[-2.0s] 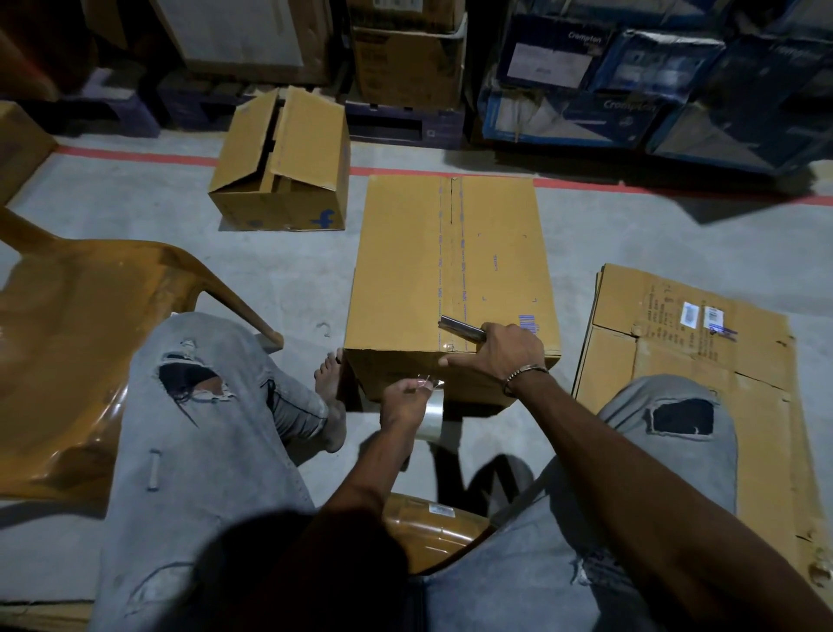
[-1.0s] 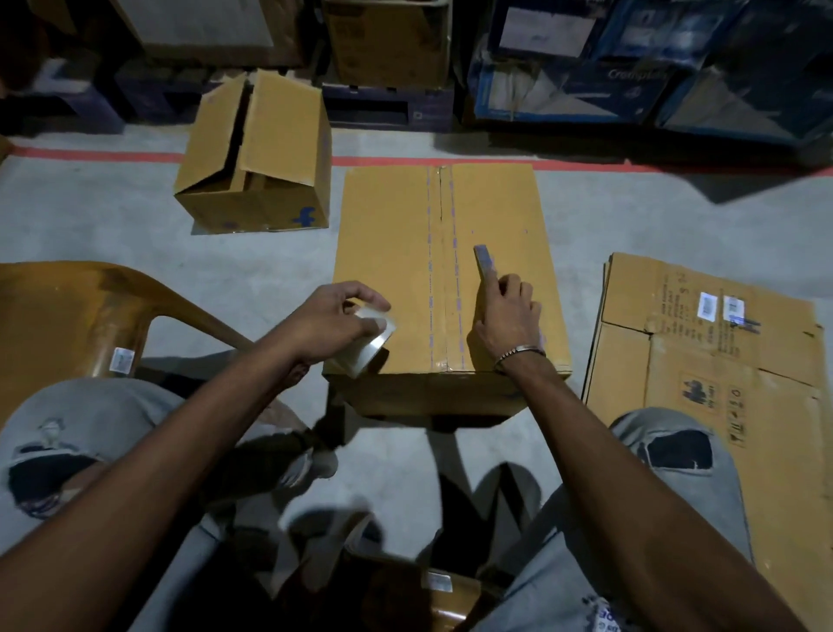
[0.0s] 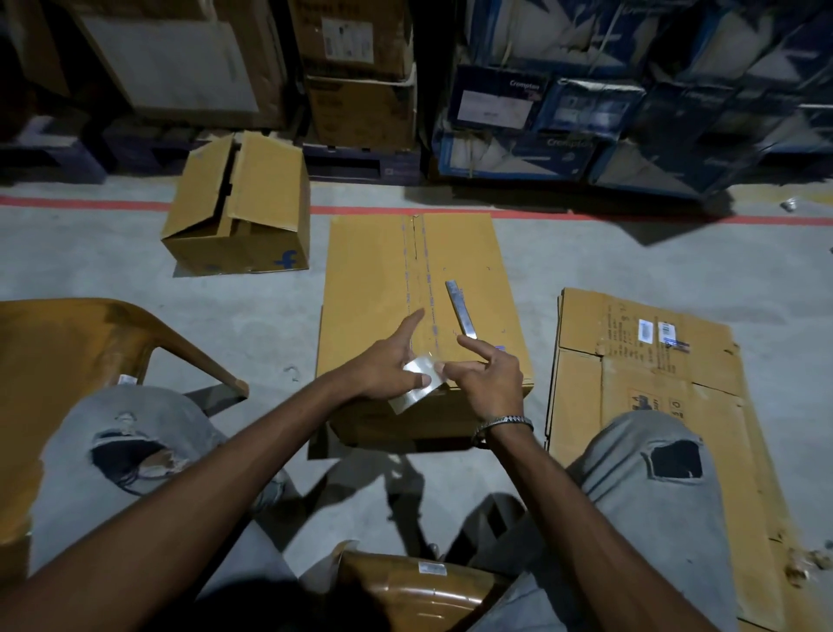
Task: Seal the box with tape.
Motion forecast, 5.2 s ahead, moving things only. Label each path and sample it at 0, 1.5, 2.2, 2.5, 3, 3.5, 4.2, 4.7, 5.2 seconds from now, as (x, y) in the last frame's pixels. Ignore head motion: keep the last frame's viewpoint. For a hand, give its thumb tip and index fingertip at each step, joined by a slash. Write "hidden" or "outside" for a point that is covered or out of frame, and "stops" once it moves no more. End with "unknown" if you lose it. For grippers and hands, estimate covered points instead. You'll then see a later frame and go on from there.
roll of clear tape: (414, 383) (293, 379) (286, 389) (293, 393) (291, 395) (291, 393) (293, 390) (293, 389) (311, 399)
left hand: (430, 377)/(432, 316) (323, 374)/(281, 392) (315, 382)/(275, 396) (317, 381)/(279, 402) (318, 380)/(284, 403) (318, 382)/(279, 398) (320, 379)/(280, 395) (322, 378)/(305, 393) (329, 394)/(320, 400)
right hand: (444, 369)/(457, 339) (549, 374)/(571, 372) (539, 383)/(567, 382) (534, 385)/(544, 380) (530, 357)/(539, 348) (326, 392)/(331, 383) (541, 385)/(540, 364) (507, 369)/(524, 384) (512, 358)/(546, 364)

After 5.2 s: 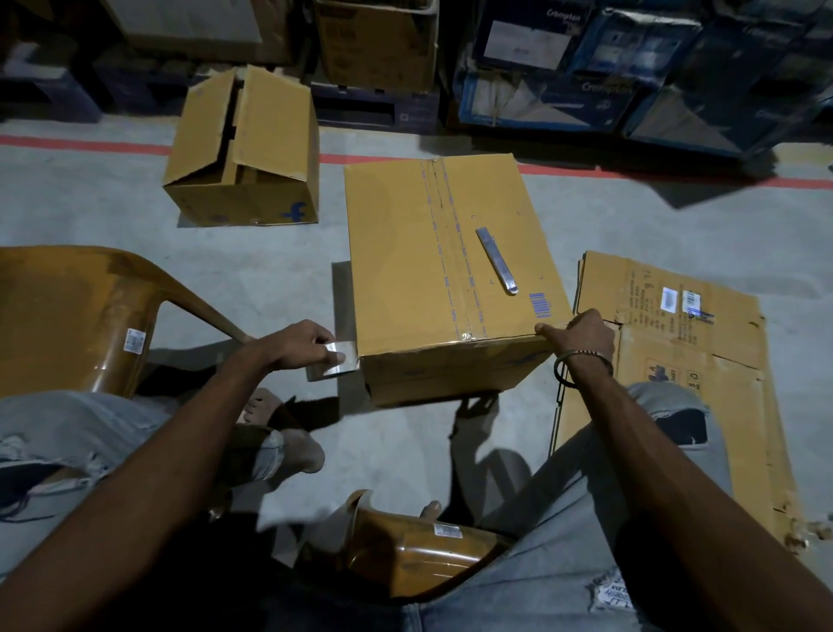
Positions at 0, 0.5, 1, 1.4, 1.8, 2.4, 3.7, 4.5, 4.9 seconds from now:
roll of clear tape: (325, 360) (307, 363) (312, 358) (308, 359) (303, 363) (300, 372) (302, 366) (292, 345) (301, 350)
metal utility knife: (497, 261) (497, 261) (492, 253) (501, 268) (457, 330) (346, 389) (336, 407) (352, 321) (359, 323)
left hand: (344, 356)/(334, 361) (340, 356)/(321, 357) (333, 348)/(339, 342) (332, 348)/(338, 345) (332, 354)/(334, 350) (328, 356)/(332, 357) (334, 350)/(327, 352) (327, 327)/(306, 325) (323, 333)/(321, 328)
right hand: (535, 325)/(570, 332) (536, 308)/(555, 293) (490, 266)/(505, 260) (490, 275)/(488, 274) (458, 338)/(449, 329) (355, 392)/(374, 406) (348, 424)/(365, 405) (346, 359)/(380, 330) (352, 369)/(385, 327)

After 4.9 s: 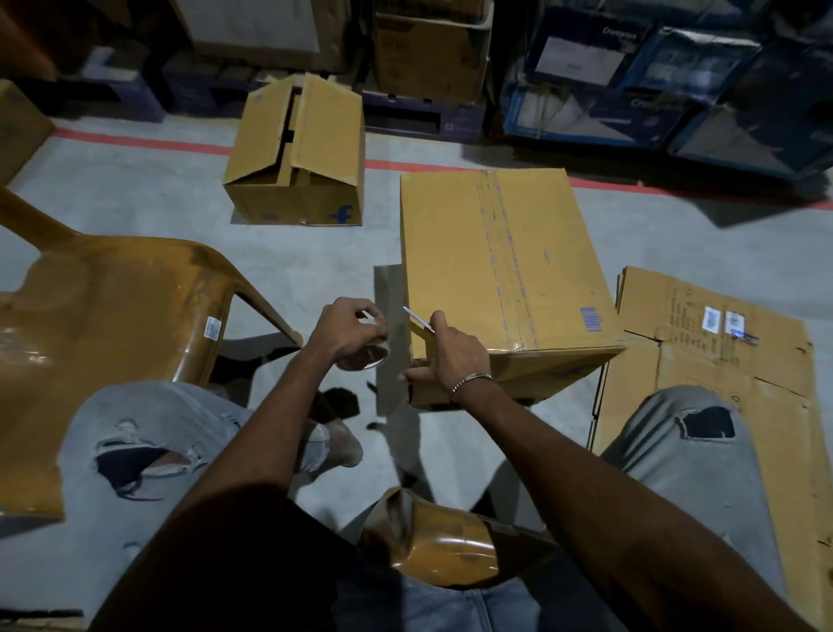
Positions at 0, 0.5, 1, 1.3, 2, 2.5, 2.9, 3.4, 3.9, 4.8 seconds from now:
large taped cardboard box: (504, 279) (505, 282) (491, 282) (493, 279) (484, 349) stops
roll of clear tape: (363, 347) (383, 335) (383, 278) (395, 313) (367, 387) (427, 276) (502, 261) (514, 277) (519, 274) (513, 264)
metal utility knife: (423, 324) (456, 318) (592, 261) (604, 267) (595, 350) (544, 317) (548, 333) stops
left hand: (385, 332)/(383, 328) (398, 313)/(398, 307) (401, 254)/(395, 252) (397, 287)/(393, 285) (371, 354)/(368, 360) (446, 261)/(440, 263) (516, 257)/(515, 239) (521, 275)/(533, 248) (527, 268)/(520, 225) (520, 251)/(517, 257)
right hand: (407, 368)/(440, 330) (436, 352)/(458, 334) (600, 283)/(601, 282) (609, 290)/(607, 288) (597, 379)/(604, 374) (550, 320)/(551, 310) (556, 247)/(553, 246) (536, 258)/(533, 257) (545, 260)/(542, 260) (552, 266)/(551, 261)

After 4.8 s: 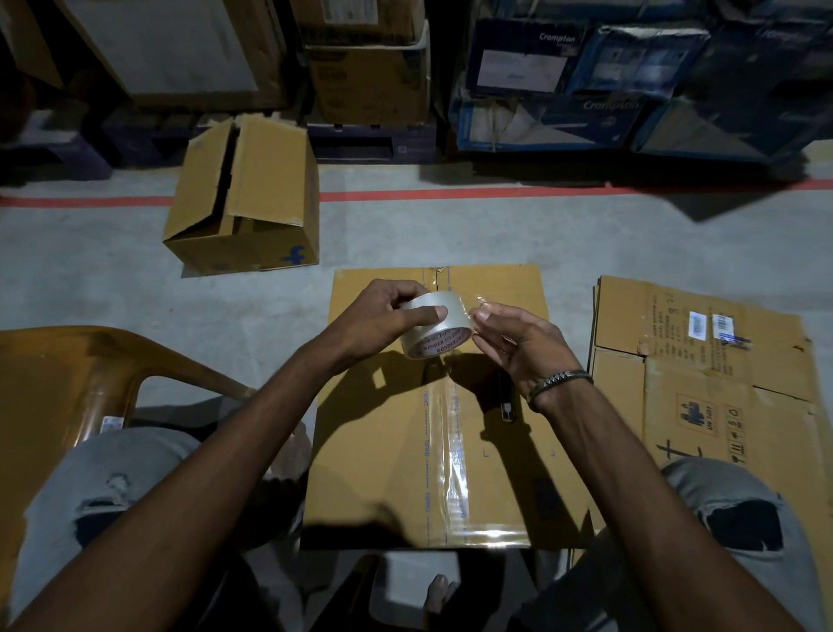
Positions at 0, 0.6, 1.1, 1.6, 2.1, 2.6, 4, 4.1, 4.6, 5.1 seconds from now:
roll of clear tape: (435, 324) (414, 319) (372, 299) (348, 270) (320, 259) (298, 265) (309, 285) stops
left hand: (439, 311)/(440, 315) (418, 301)/(406, 318) (398, 259)/(367, 290) (359, 231)/(356, 259) (346, 256)/(330, 257) (334, 254)/(300, 260) (337, 266)/(311, 286) (337, 265)/(310, 288) (337, 260)/(304, 291) (334, 258)/(307, 287)
right hand: (481, 321)/(484, 311) (514, 300)/(511, 293) (552, 261)/(551, 257) (547, 251)/(545, 248) (547, 249)/(549, 247) (555, 252)/(550, 253) (532, 274)/(534, 287) (537, 273)/(559, 286) (352, 268)/(353, 257) (382, 267)/(389, 265)

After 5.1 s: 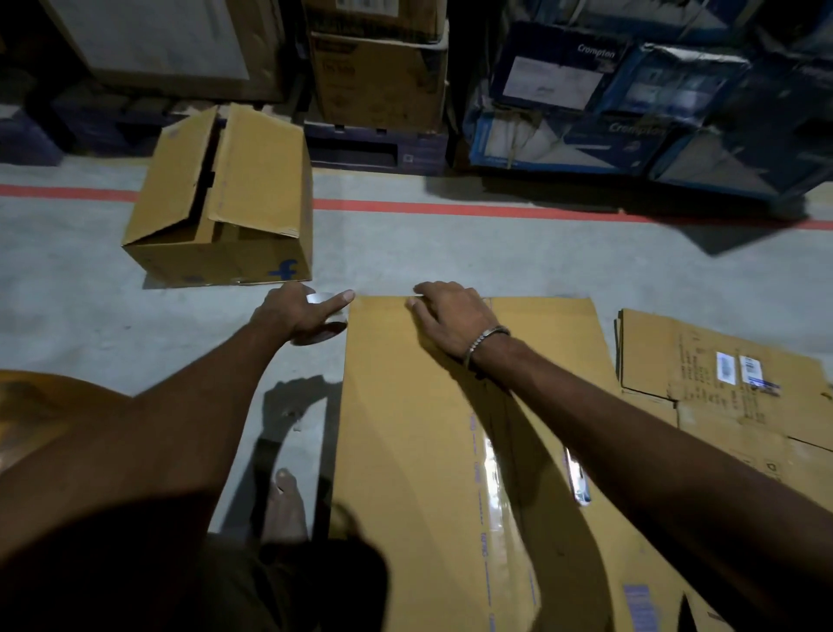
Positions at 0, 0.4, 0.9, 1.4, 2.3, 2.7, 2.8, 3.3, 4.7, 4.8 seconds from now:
roll of clear tape: (320, 319) (320, 321) (316, 322) (308, 320) (297, 315) (297, 312) (298, 309) (296, 310) (314, 312) (315, 312)
metal utility knife: (577, 466) (577, 466) (577, 466) (577, 466) (570, 439) (386, 389) (351, 353) (323, 326) (328, 320) (329, 318)
left hand: (355, 286)/(311, 317) (356, 285)/(315, 326) (333, 295)/(320, 313) (338, 299)/(317, 294) (332, 298)/(325, 296) (329, 294)/(326, 294) (327, 290)/(325, 290) (318, 288)/(318, 287) (334, 305)/(332, 295) (334, 304)/(334, 295)
right hand: (414, 300)/(419, 297) (564, 300)/(562, 305) (568, 302)/(565, 294) (571, 317)/(586, 293) (549, 442)/(556, 445) (372, 388)/(382, 390) (342, 363)/(357, 365) (320, 344)/(340, 342) (321, 356)/(343, 331) (322, 353)/(344, 327)

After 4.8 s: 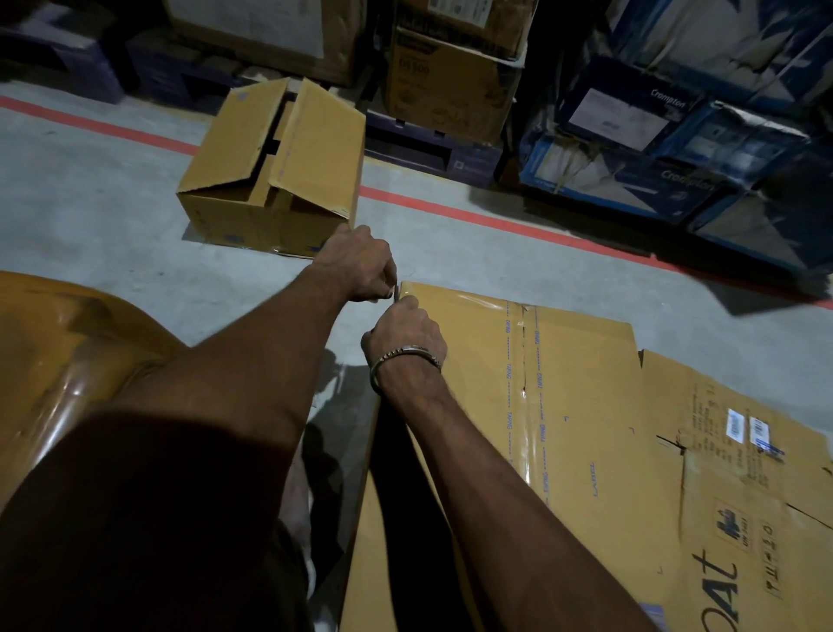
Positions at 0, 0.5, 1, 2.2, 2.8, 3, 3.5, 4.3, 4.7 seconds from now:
roll of clear tape: (372, 291) (368, 294) (366, 293) (363, 294) (336, 283) (329, 293) (330, 293) (417, 335) (139, 317)
metal utility knife: (396, 297) (394, 296) (389, 300) (388, 294) (384, 323) (425, 274) (408, 256) (557, 465) (394, 314)
left hand: (393, 287)/(392, 278) (390, 285)/(391, 282) (387, 287)/(387, 282) (385, 287)/(384, 280) (364, 272)/(360, 268) (365, 278)/(360, 276) (351, 259)/(354, 268) (451, 338)/(428, 329) (182, 313)/(166, 310)
right hand: (381, 331)/(403, 310) (375, 330)/(400, 310) (373, 333)/(396, 318) (372, 330)/(388, 316) (375, 351)/(391, 346) (418, 290)/(433, 296) (390, 286)/(426, 271) (549, 495)/(559, 497) (371, 388)/(363, 386)

